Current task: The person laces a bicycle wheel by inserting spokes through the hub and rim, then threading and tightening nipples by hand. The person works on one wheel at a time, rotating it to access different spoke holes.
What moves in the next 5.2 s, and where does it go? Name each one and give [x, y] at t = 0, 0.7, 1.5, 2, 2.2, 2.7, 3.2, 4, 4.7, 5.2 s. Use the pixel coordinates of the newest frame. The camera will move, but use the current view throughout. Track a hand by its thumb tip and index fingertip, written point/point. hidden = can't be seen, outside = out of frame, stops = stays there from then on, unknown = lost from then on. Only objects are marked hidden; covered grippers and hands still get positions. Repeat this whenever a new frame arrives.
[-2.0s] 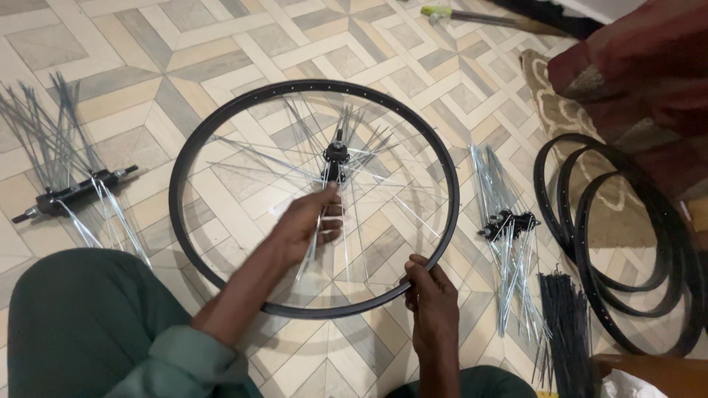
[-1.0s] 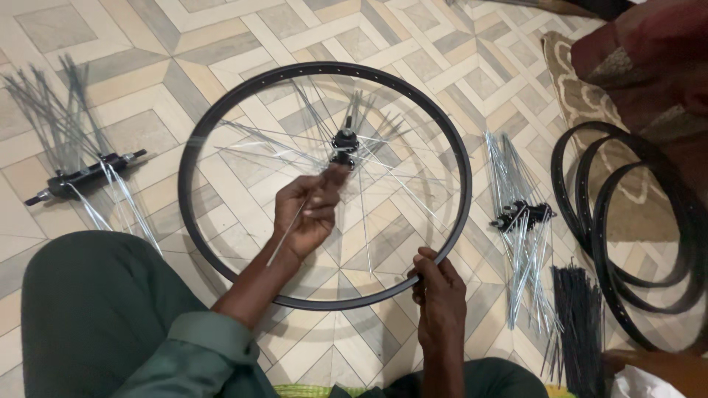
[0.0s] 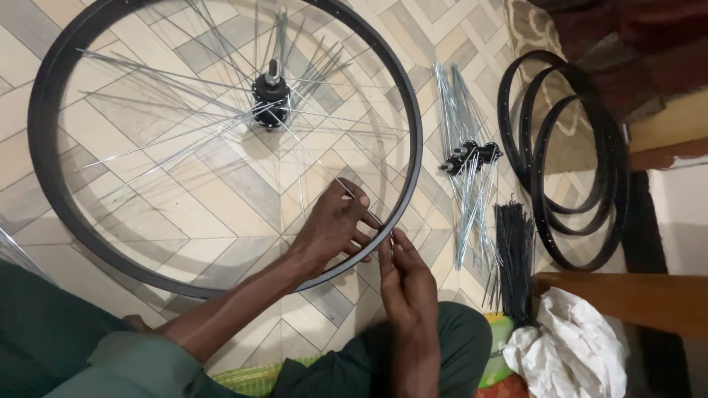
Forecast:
partly laced bicycle wheel with black rim, hub and silver spokes: [260, 113] [257, 121] [259, 123] [255, 123] [259, 117] [267, 117] stops
left hand: [365, 194]/[362, 198] [366, 201]/[357, 204] [366, 203]/[358, 209] [366, 200]/[357, 204] [371, 202]/[363, 207] [380, 207]/[368, 218] [384, 209]/[371, 215] [377, 182]/[373, 210] [382, 198]/[372, 210] [371, 206]/[361, 207]
right hand: [402, 249]/[395, 232] [403, 240]/[394, 244] [399, 236]/[389, 232] [401, 242]/[397, 238] [402, 240]/[397, 236] [399, 235]/[397, 229] [396, 230]/[393, 226] [404, 222]/[398, 217] [386, 218]/[372, 232] [390, 214]/[382, 218]

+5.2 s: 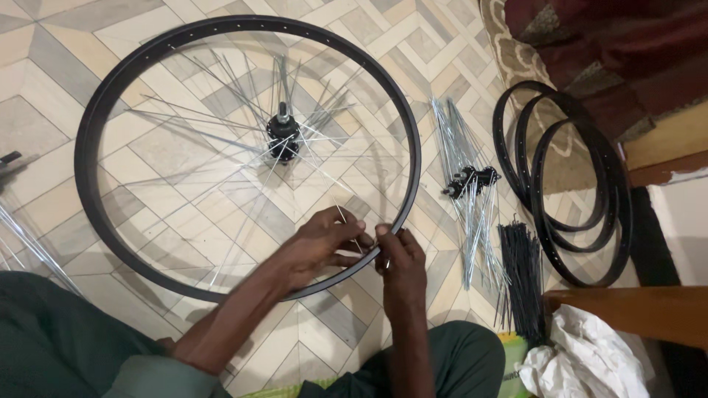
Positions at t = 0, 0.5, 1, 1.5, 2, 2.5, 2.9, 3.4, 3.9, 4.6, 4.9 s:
left hand: [366, 223]/[358, 225] [365, 227]/[356, 227] [367, 217]/[358, 220] [366, 216]/[360, 225] [373, 223]/[365, 232] [375, 225]/[367, 235] [378, 226]/[372, 235] [380, 225]/[371, 236] [376, 216]/[368, 222] stops
right hand: [384, 230]/[377, 235] [404, 226]/[391, 227] [399, 267]/[396, 259] [399, 260]/[396, 259] [395, 262]/[393, 253] [395, 257]/[394, 248] [392, 254]/[392, 248] [406, 242]/[386, 246] [395, 245]/[391, 240] stops

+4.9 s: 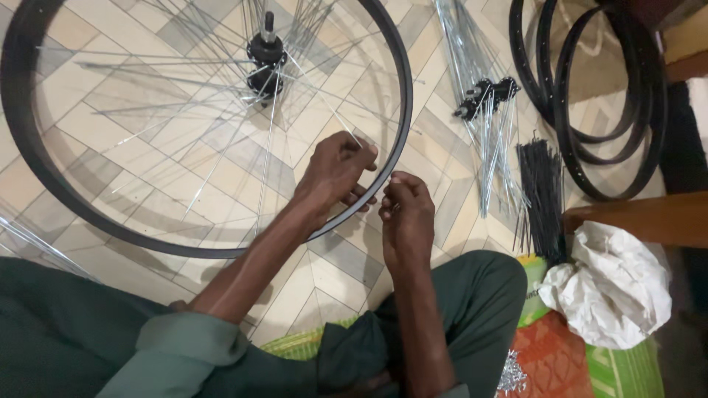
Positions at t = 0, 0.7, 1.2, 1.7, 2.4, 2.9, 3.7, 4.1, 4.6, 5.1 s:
partly laced bicycle wheel with black rim, hub and silver spokes: [250, 82] [272, 79] [264, 79] [260, 85] [272, 79] [266, 81] [269, 78] [266, 84] [250, 80] [259, 74]
left hand: [372, 148]/[367, 157] [362, 140]/[363, 141] [256, 117]/[249, 93] [342, 158]/[334, 154] [258, 69]/[250, 51] [300, 97]/[308, 102] [267, 104]/[276, 103] [331, 134]/[333, 129] [368, 163]/[370, 173] [378, 154]/[373, 156]
right hand: [395, 179]/[395, 172] [352, 200]/[350, 197] [364, 189]/[367, 187] [378, 183]/[376, 179] [385, 182]/[381, 175] [382, 182]/[381, 170] [385, 181]/[384, 169] [386, 179]/[383, 169] [393, 174]/[380, 180] [439, 170]/[418, 163]

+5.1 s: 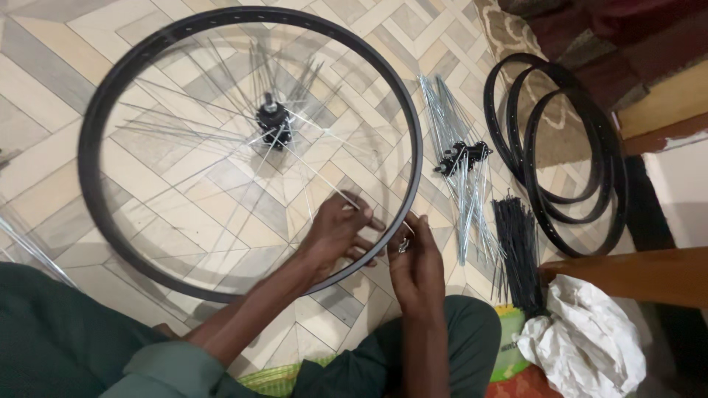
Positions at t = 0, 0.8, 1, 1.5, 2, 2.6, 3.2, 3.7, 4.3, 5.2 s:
partly laced bicycle wheel with black rim, hub and silver spokes: [268, 135] [254, 136] [255, 137] [254, 137] [254, 136] [255, 137] [251, 135] [252, 133] [247, 134] [254, 130]
left hand: [371, 208]/[365, 209] [367, 196]/[361, 200] [368, 195]/[364, 202] [369, 195]/[366, 204] [369, 194]/[365, 204] [373, 199]/[357, 212] [376, 201]/[381, 198] [380, 205]/[375, 195] [377, 209]/[383, 188] [380, 203]/[387, 169]
right hand: [423, 222]/[405, 216] [411, 228]/[403, 226] [410, 230]/[405, 221] [396, 223]/[399, 218] [395, 222]/[398, 217] [393, 220]/[394, 215] [390, 222]/[388, 218] [390, 223]/[389, 220] [384, 224]/[385, 214] [386, 226]/[383, 218]

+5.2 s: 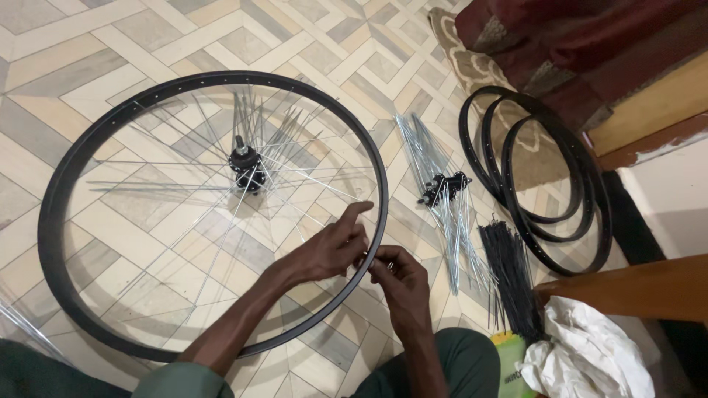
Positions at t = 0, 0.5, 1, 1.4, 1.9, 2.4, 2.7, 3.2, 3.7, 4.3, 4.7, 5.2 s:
left hand: [364, 241]/[368, 207] [366, 239]/[374, 205] [361, 237]/[360, 208] [323, 251]/[318, 259] [352, 238]/[346, 242] [349, 235]/[346, 245] [348, 234]/[343, 245] [347, 234]/[340, 246] [346, 236]/[341, 246] [360, 243]/[361, 238] [362, 255]/[372, 227] [361, 255]/[372, 229]
right hand: [373, 262]/[370, 254] [370, 259]/[369, 251] [371, 257]/[371, 250] [374, 251]/[372, 248] [399, 270]/[394, 255] [399, 264]/[390, 256] [383, 270]/[384, 263] [369, 273]/[372, 269] [368, 271]/[375, 264] [369, 266]/[368, 261] [366, 267]/[370, 260] [363, 275]/[364, 266]

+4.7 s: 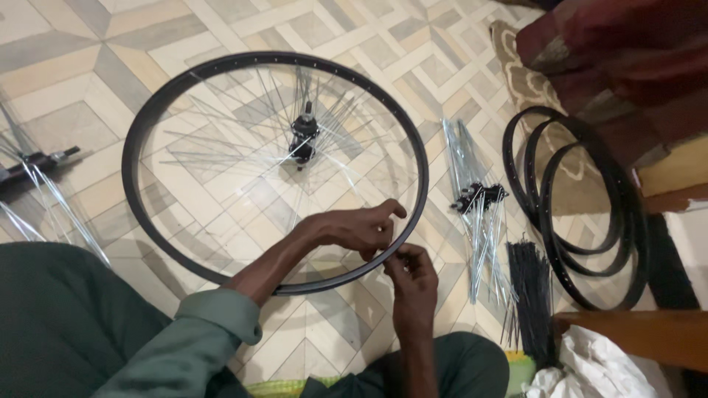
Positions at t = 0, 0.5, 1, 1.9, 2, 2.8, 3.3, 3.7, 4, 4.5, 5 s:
left hand: [388, 243]/[401, 219] [387, 243]/[400, 221] [387, 244]/[401, 218] [377, 222]/[382, 205] [340, 205]/[344, 192] [330, 206]/[316, 208] [286, 191]/[282, 189] [293, 161]/[296, 146] [271, 145]/[280, 129] [325, 168]/[326, 182] [309, 160]/[331, 185]
right hand: [390, 256]/[394, 250] [386, 263]/[388, 255] [385, 263]/[388, 255] [390, 262]/[388, 257] [397, 258]/[389, 257] [394, 249]/[397, 254] [406, 244]/[408, 248] [399, 251]/[404, 256] [400, 254]/[406, 257] [404, 246]/[410, 252] [406, 241]/[411, 248]

